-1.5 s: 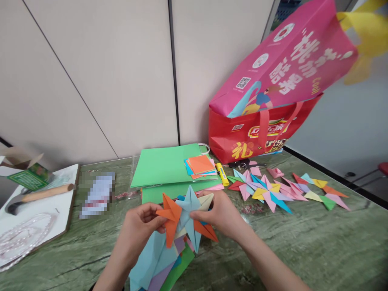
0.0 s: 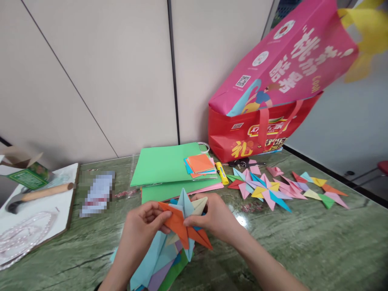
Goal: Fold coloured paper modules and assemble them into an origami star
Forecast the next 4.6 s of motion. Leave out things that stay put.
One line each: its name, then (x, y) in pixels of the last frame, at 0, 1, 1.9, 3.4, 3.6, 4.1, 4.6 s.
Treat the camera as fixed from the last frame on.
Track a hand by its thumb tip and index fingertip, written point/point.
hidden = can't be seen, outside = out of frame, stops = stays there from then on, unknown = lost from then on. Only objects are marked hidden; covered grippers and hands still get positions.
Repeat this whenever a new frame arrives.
multicoloured origami star: (188, 222) (188, 220) (188, 224) (189, 225) (188, 225) (187, 229) (183, 232)
orange folded paper module: (176, 221) (178, 223) (177, 226) (178, 231) (179, 231) (174, 235) (171, 230)
left hand: (174, 211)/(171, 213) (173, 213)/(175, 208) (170, 219)/(168, 220) (173, 217)/(181, 217) (174, 219)/(181, 218) (176, 216)/(175, 225) (173, 213)/(167, 208)
right hand: (185, 223)/(188, 216) (187, 220)/(187, 214) (186, 226)/(193, 220) (188, 226)/(192, 224) (188, 226)/(192, 225) (186, 233)/(190, 227) (180, 235)/(191, 224)

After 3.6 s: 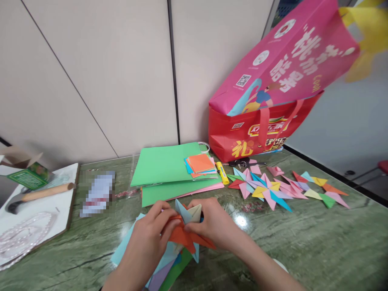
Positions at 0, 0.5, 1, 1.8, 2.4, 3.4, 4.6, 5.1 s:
multicoloured origami star: (189, 226) (188, 230) (184, 233) (183, 229) (181, 228) (185, 230) stops
orange folded paper module: (179, 232) (175, 236) (172, 231) (173, 224) (171, 223) (175, 229) (176, 225) (178, 231)
left hand: (175, 220)/(182, 219) (176, 217)/(176, 225) (174, 213)/(168, 209) (172, 212)/(167, 209) (172, 211)/(167, 210) (178, 217)/(175, 220) (178, 224)/(184, 215) (179, 224)/(185, 225)
right hand: (189, 227)/(193, 226) (187, 234)/(191, 228) (181, 236)/(192, 225) (181, 233)/(189, 223) (178, 221)/(187, 223) (183, 227)/(195, 223) stops

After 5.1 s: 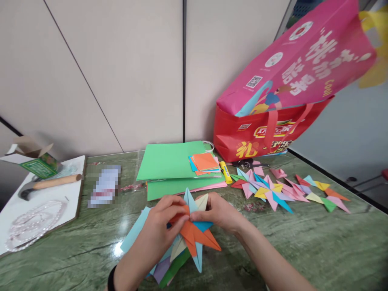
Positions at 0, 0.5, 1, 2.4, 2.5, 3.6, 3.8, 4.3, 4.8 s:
multicoloured origami star: (192, 222) (191, 223) (192, 206) (188, 216) (188, 215) (188, 205) (186, 207) (185, 208) (183, 205)
orange folded paper module: (184, 223) (184, 225) (185, 198) (180, 210) (180, 210) (182, 194) (180, 196) (178, 198) (177, 209)
left hand: (185, 216)/(191, 218) (184, 212)/(190, 214) (177, 202)/(176, 213) (181, 203)/(174, 213) (180, 203)/(174, 215) (188, 205)/(184, 194) (190, 207)/(185, 197) (186, 206)/(182, 200) (180, 208)/(183, 203)
right hand: (190, 219)/(194, 219) (189, 222)/(196, 221) (192, 201)/(191, 199) (186, 211)/(188, 210) (187, 209)/(187, 209) (190, 198)/(194, 201) (188, 200)/(194, 205) (187, 204)/(192, 200) (191, 204)/(199, 203)

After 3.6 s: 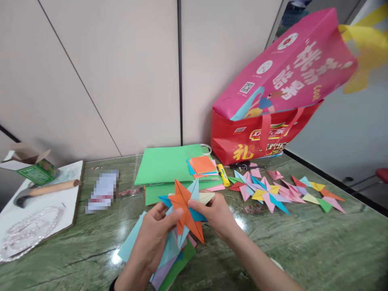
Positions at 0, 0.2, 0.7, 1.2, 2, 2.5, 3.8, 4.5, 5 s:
multicoloured origami star: (186, 209) (184, 211) (183, 212) (181, 209) (183, 214) (185, 212) (186, 219) (189, 221) (191, 222)
orange folded paper module: (180, 198) (178, 200) (176, 202) (175, 213) (177, 221) (180, 219) (184, 204) (198, 208) (202, 207)
left hand: (185, 209)/(182, 198) (188, 211)/(183, 201) (184, 210)/(180, 205) (177, 212)/(181, 207) (173, 217)/(179, 207) (176, 216)/(180, 208) (187, 212)/(187, 204) (171, 206)/(179, 224) (186, 219)/(190, 219)
right hand: (188, 202)/(192, 205) (186, 204)/(192, 209) (185, 208)/(189, 203) (188, 208)/(196, 207) (194, 211)/(194, 217) (193, 209)/(189, 208) (186, 220)/(186, 203) (192, 226)/(196, 211) (194, 228)/(198, 211)

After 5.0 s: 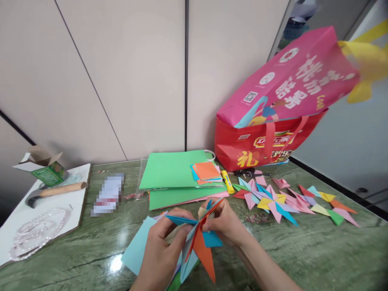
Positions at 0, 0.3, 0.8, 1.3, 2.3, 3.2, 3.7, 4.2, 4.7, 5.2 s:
multicoloured origami star: (196, 227) (196, 226) (196, 221) (196, 219) (201, 219) (198, 216) (196, 218) (196, 221) (195, 219) (193, 219)
orange folded paper module: (207, 213) (202, 206) (197, 199) (197, 198) (197, 198) (195, 197) (193, 200) stops
left hand: (192, 224)/(195, 224) (190, 222)/(190, 219) (199, 232)/(188, 214) (191, 226)/(182, 211) (194, 236)/(213, 223) (194, 230)/(198, 210) (187, 223)/(194, 217) (182, 225)/(194, 222) (186, 223)/(189, 223) (186, 222)/(190, 222)
right hand: (200, 233)/(203, 216) (199, 224)/(196, 213) (199, 218)/(190, 206) (198, 215)/(194, 203) (199, 212)/(194, 208) (197, 209)/(195, 204) (197, 214)/(195, 207) (196, 215)/(193, 207) (195, 215)/(192, 208) (195, 217)/(193, 204)

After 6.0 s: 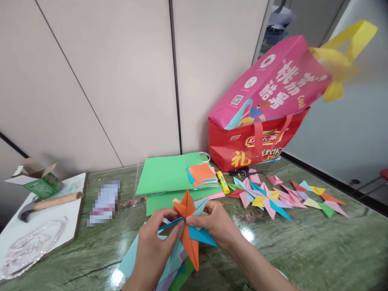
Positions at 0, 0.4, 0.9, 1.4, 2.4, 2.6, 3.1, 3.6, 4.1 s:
multicoloured origami star: (187, 223) (184, 227) (184, 229) (185, 225) (182, 220) (182, 221) (180, 224) (178, 217) (175, 219)
left hand: (180, 221)/(179, 218) (178, 218)/(166, 206) (181, 220)/(168, 205) (167, 210)/(151, 195) (184, 218)/(180, 220) (184, 219)/(180, 221) (184, 220)/(182, 218) (178, 219)/(176, 219) (177, 222)/(180, 214)
right hand: (188, 223)/(185, 207) (185, 230)/(181, 212) (183, 233)/(178, 217) (184, 225)/(184, 209) (183, 216)/(181, 211) (182, 220)/(181, 212) (181, 220)/(182, 211) (197, 209)/(196, 201) (188, 221)/(180, 222)

